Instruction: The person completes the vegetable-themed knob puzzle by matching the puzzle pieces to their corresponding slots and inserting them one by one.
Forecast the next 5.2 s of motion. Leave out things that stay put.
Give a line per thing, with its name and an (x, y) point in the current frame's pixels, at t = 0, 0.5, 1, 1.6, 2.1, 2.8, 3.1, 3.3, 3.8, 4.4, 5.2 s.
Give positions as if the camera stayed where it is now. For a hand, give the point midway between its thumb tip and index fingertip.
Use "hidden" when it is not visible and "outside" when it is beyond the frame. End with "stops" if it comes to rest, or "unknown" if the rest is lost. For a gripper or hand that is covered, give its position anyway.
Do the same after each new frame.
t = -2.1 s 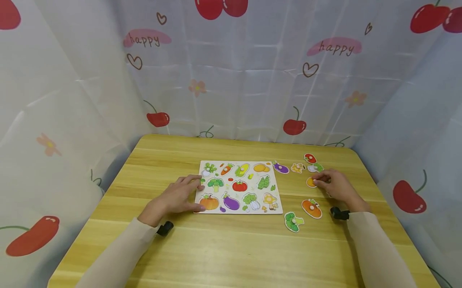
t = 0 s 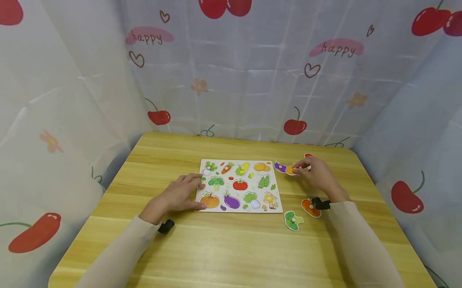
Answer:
orange-yellow potato puzzle piece: (292, 170) (277, 167) (263, 167) stops
right hand: (295, 170) (280, 166) (267, 165) (263, 167) (263, 167) (262, 167) (262, 167) (262, 167) (271, 167) (291, 175) (297, 200)

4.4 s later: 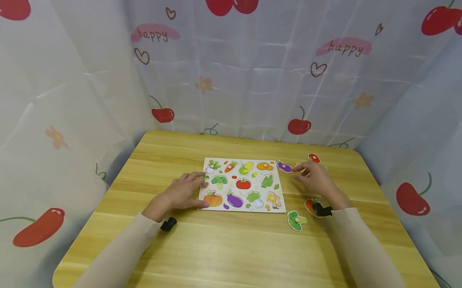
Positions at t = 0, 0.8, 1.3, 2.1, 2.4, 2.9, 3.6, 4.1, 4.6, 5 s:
green broccoli puzzle piece: (296, 221) (296, 221) (295, 220) (294, 218) (294, 218) (293, 215) (273, 202) (254, 190) (235, 182) (222, 180)
right hand: (295, 175) (300, 201) (297, 218) (296, 219) (296, 219) (295, 216) (277, 203) (258, 192) (237, 183) (226, 182)

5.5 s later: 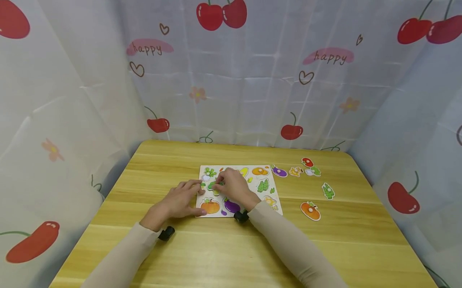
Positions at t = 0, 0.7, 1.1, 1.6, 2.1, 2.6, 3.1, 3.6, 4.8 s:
right hand: (217, 187) (216, 189) (217, 188) (219, 188) (228, 186) (247, 183) (277, 172) (302, 161) (305, 166)

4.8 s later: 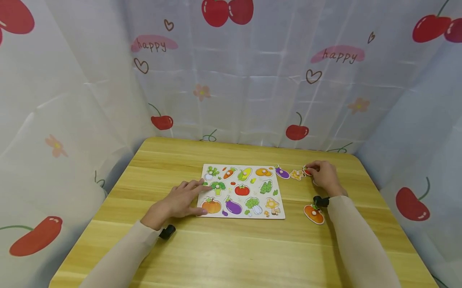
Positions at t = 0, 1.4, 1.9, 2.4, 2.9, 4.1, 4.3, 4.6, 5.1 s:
red tomato puzzle piece: (308, 171) (301, 170) (286, 174) (269, 178) (252, 184) (241, 190) stops
right hand: (310, 168) (303, 170) (288, 173) (270, 178) (252, 185) (240, 190) stops

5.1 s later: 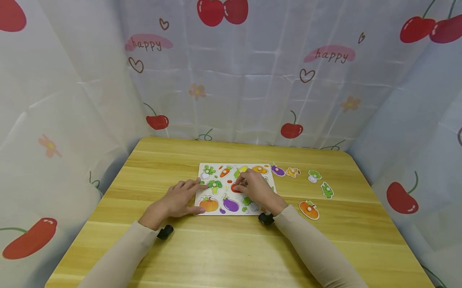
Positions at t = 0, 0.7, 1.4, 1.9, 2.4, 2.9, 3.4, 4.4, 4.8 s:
green pea pod puzzle piece: (327, 190) (327, 190) (327, 190) (327, 190) (327, 190) (327, 190) (327, 190) (313, 188) (298, 185)
right hand: (237, 188) (242, 188) (255, 182) (272, 180) (292, 181) (318, 183) (328, 188) (315, 187) (300, 184)

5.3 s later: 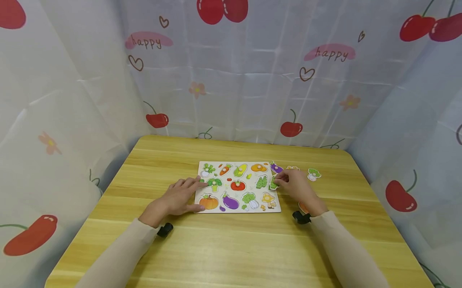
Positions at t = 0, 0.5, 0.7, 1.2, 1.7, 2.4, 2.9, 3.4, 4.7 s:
green pea pod puzzle piece: (274, 183) (262, 184) stops
right hand: (277, 181) (265, 182) (263, 181) (263, 181) (263, 181) (263, 182) (268, 181) (282, 187) (306, 206)

